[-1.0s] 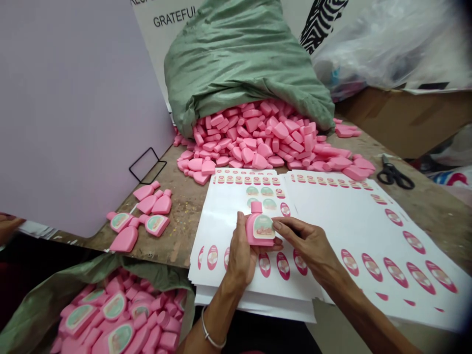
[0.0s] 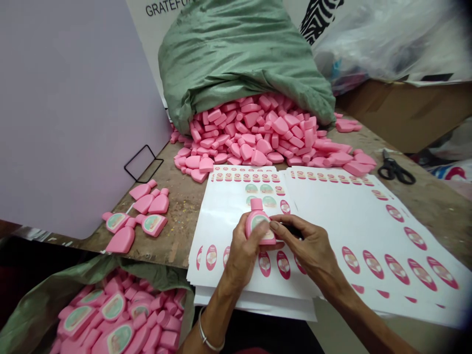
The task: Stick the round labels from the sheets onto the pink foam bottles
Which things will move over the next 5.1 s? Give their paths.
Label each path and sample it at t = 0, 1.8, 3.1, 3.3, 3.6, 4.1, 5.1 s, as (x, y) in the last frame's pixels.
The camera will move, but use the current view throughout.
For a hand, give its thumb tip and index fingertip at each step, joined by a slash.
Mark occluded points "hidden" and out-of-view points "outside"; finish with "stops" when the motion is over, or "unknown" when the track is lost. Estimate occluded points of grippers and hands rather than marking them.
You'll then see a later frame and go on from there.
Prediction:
pink foam bottle: hidden (252, 177) (244, 219) (243, 220) (243, 219) (244, 219) (244, 224)
small black pick tool: (290, 228) (270, 183) (271, 214) (271, 214) (270, 218) (274, 217) (279, 224)
right hand: (271, 223)/(270, 222) (249, 186)/(260, 167) (266, 214)/(269, 217) (267, 214)/(268, 216) (267, 216)/(269, 219) (268, 215)/(270, 218) (261, 221)/(259, 216)

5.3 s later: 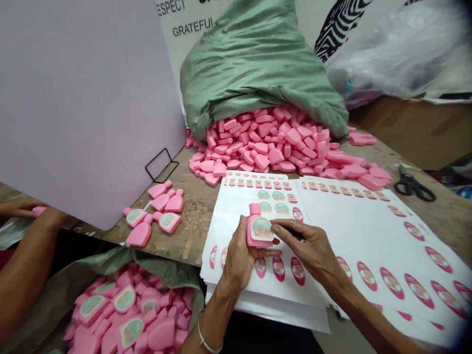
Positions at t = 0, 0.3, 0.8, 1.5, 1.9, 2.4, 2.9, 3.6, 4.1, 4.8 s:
pink foam bottle: (262, 160) (262, 160) (262, 160) (262, 160) (262, 160) (262, 160) (256, 166) (278, 208) stops
small black pick tool: (292, 232) (290, 232) (289, 230) (288, 231) (293, 223) (282, 180) (268, 170) (299, 202) stops
left hand: (244, 215)/(264, 215) (244, 216)/(265, 215) (243, 214)/(263, 215) (261, 229)/(264, 220) (267, 233)/(265, 221) unknown
right hand: (273, 228)/(270, 225) (270, 228)/(269, 225) (270, 228)/(269, 226) (269, 228)/(268, 225) (272, 226)/(277, 210) (270, 183)/(273, 178) (252, 175)/(261, 167) (294, 200)/(295, 202) (293, 202)/(294, 207) (294, 203)/(295, 206)

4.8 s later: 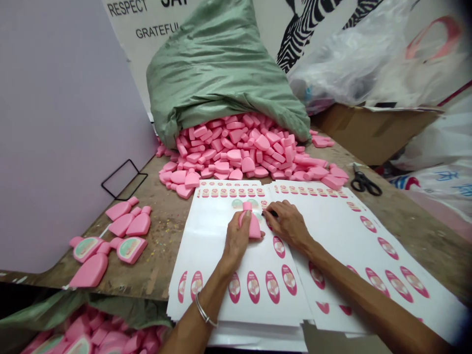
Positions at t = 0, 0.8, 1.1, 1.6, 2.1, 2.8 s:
small black pick tool: (271, 212) (271, 211) (269, 206) (271, 201) (269, 208) (270, 208)
right hand: (266, 212)/(268, 215) (266, 211)/(269, 212) (259, 215)/(268, 206) (259, 210)/(271, 199) (265, 208)/(266, 209) (265, 209)/(266, 212)

